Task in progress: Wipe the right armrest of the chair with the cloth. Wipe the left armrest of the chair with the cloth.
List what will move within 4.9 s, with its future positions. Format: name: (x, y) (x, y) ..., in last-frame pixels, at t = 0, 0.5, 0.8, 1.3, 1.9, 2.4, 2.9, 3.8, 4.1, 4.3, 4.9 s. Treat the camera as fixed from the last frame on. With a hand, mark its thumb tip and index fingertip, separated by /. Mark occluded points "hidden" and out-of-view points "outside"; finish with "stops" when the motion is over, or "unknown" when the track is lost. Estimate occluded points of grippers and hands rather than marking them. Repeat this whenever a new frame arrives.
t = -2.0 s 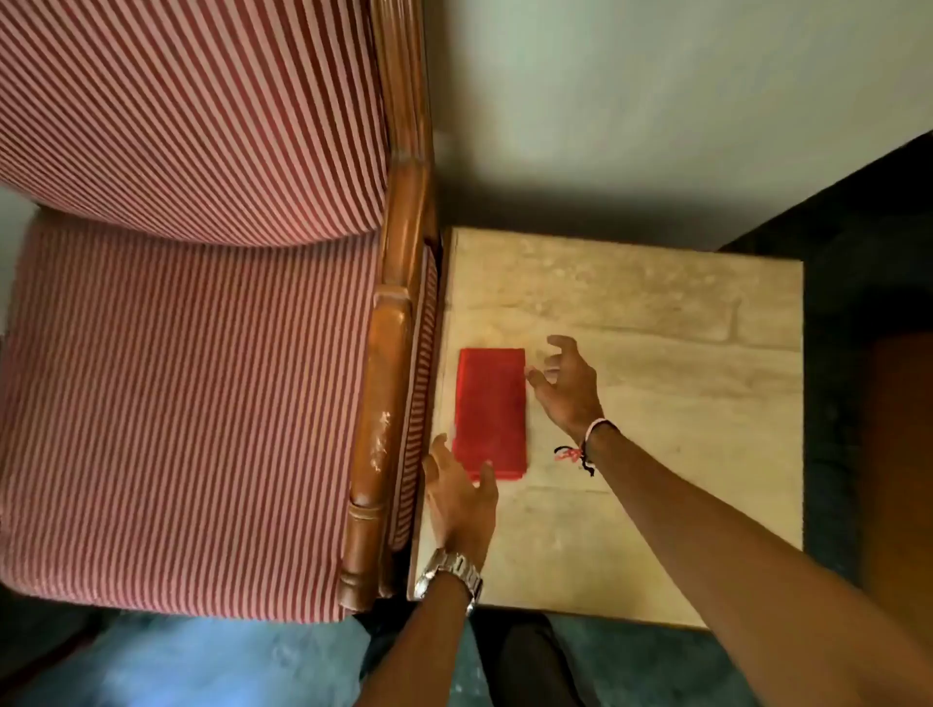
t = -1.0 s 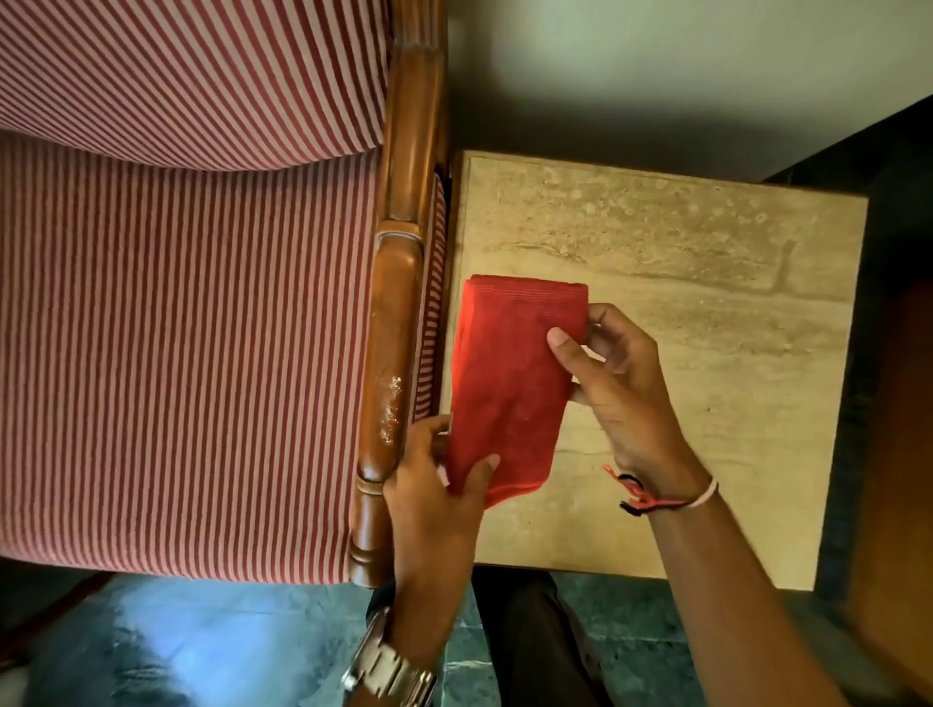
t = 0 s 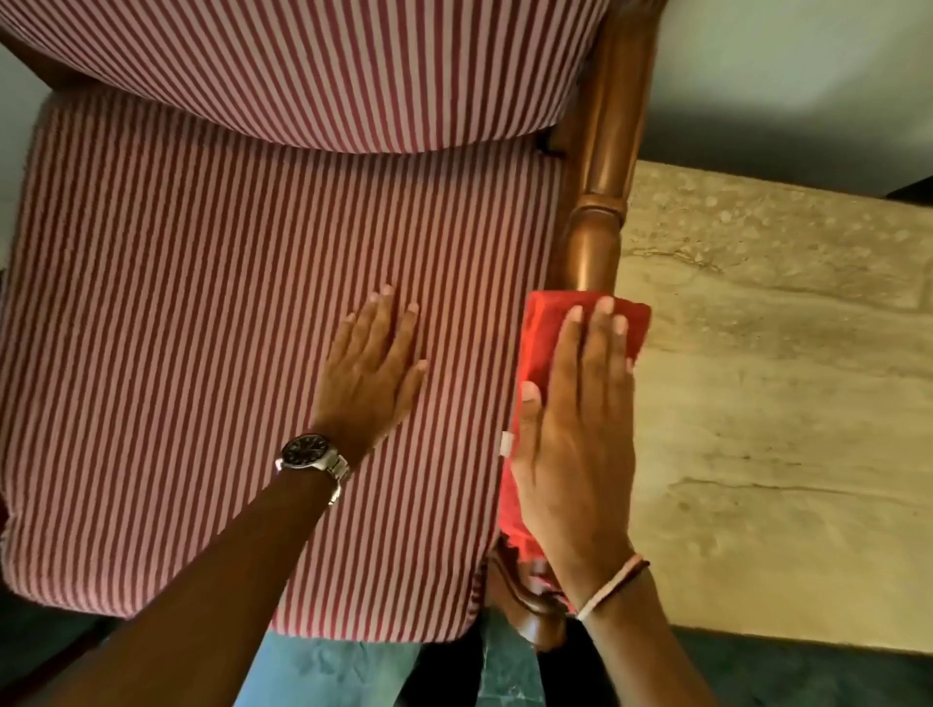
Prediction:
folded red cloth: (569, 423) (561, 439) (576, 351) (565, 424) (580, 295) (582, 283) (579, 331) (566, 436) (570, 434) (568, 395) (89, 263)
left hand: (420, 362)/(403, 308) (414, 361)/(400, 306) (415, 362)/(398, 306) (409, 361)/(394, 307) (410, 360)/(395, 306) (410, 360)/(394, 306) (411, 360)/(396, 306) (427, 358)/(426, 354) (569, 427)/(543, 437) (556, 375)/(529, 380) outside/(98, 284)
right hand: (538, 382)/(584, 317) (529, 406)/(572, 337) (547, 325)/(596, 258) (526, 390)/(571, 323) (525, 261)/(589, 185) (521, 265)/(589, 188) (536, 321)/(587, 236) (628, 375)/(675, 333) (636, 324)/(612, 331) (636, 275)/(618, 287) (164, 107)/(193, 141)

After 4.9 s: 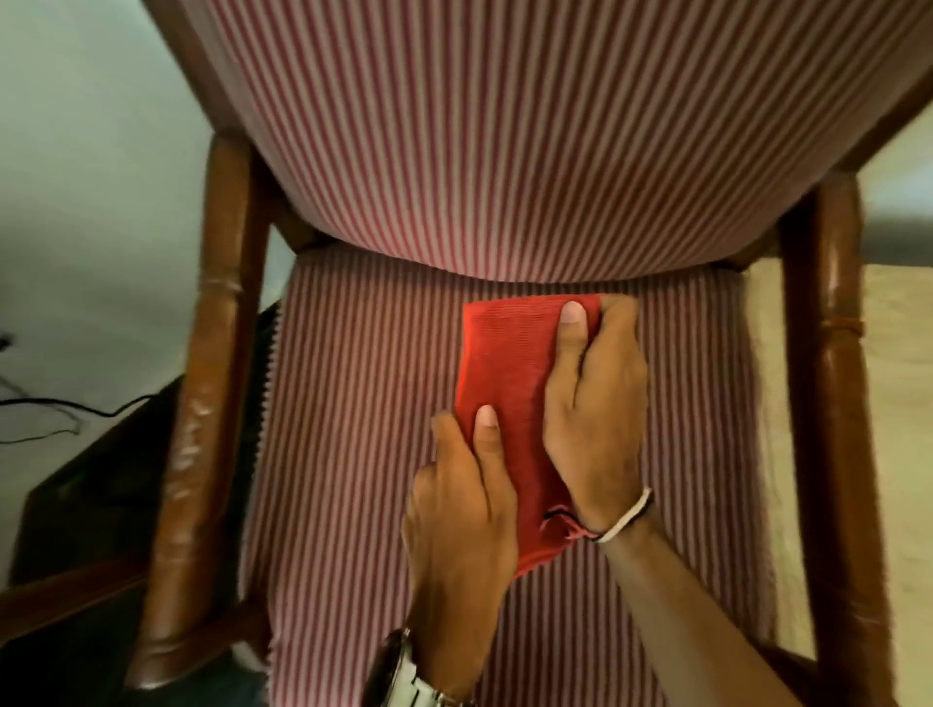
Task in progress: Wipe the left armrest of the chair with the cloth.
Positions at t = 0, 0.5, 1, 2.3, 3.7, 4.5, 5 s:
folded red cloth: (525, 430) (165, 465) (174, 465) (204, 319) (201, 331) (193, 440) (192, 433)
left hand: (497, 424)/(477, 436) (99, 458)/(109, 495) (206, 453)/(167, 396) (240, 326)/(211, 264) (246, 349)/(214, 281) (236, 443)/(209, 377) (194, 481)/(142, 453)
right hand: (580, 308)/(573, 323) (189, 339)/(209, 352) (363, 458)/(391, 403) (377, 459)/(398, 405) (374, 463)/(398, 409) (368, 474)/(395, 417) (200, 400)/(243, 361)

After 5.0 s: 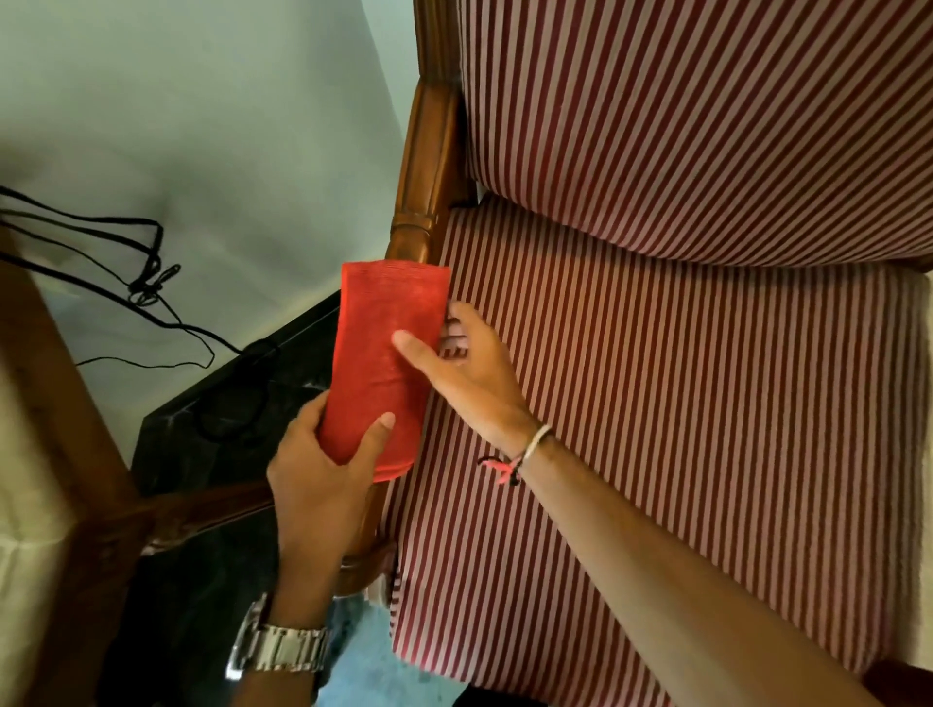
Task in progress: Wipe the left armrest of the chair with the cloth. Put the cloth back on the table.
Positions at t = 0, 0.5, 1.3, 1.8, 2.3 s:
folded red cloth: (385, 369) (561, 380) outside outside outside
left hand: (389, 414)/(333, 382) (573, 440)/(505, 403) outside outside outside
right hand: (403, 337)/(428, 307) (581, 332)/(594, 310) outside outside outside

